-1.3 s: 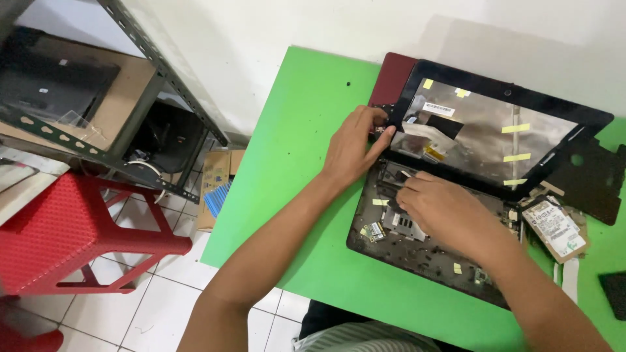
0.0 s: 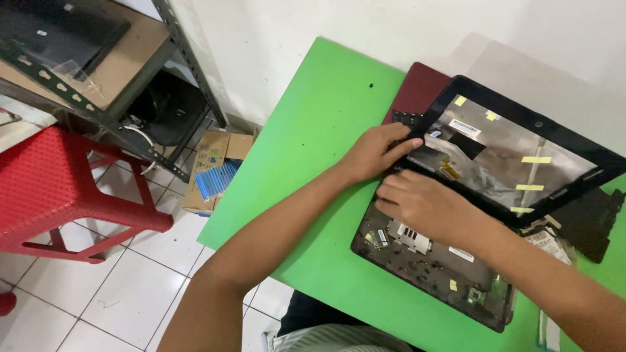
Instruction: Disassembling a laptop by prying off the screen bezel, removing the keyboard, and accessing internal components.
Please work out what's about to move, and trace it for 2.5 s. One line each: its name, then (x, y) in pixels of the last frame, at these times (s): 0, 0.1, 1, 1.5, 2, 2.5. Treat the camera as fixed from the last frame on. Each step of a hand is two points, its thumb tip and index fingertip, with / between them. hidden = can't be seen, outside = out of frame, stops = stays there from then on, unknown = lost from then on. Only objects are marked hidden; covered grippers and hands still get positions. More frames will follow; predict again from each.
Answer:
right hand: (380, 205)/(386, 207) (385, 212)/(385, 211) (376, 238)/(357, 244) (379, 229)/(360, 236) (381, 224)/(365, 229) (383, 212)/(366, 216)

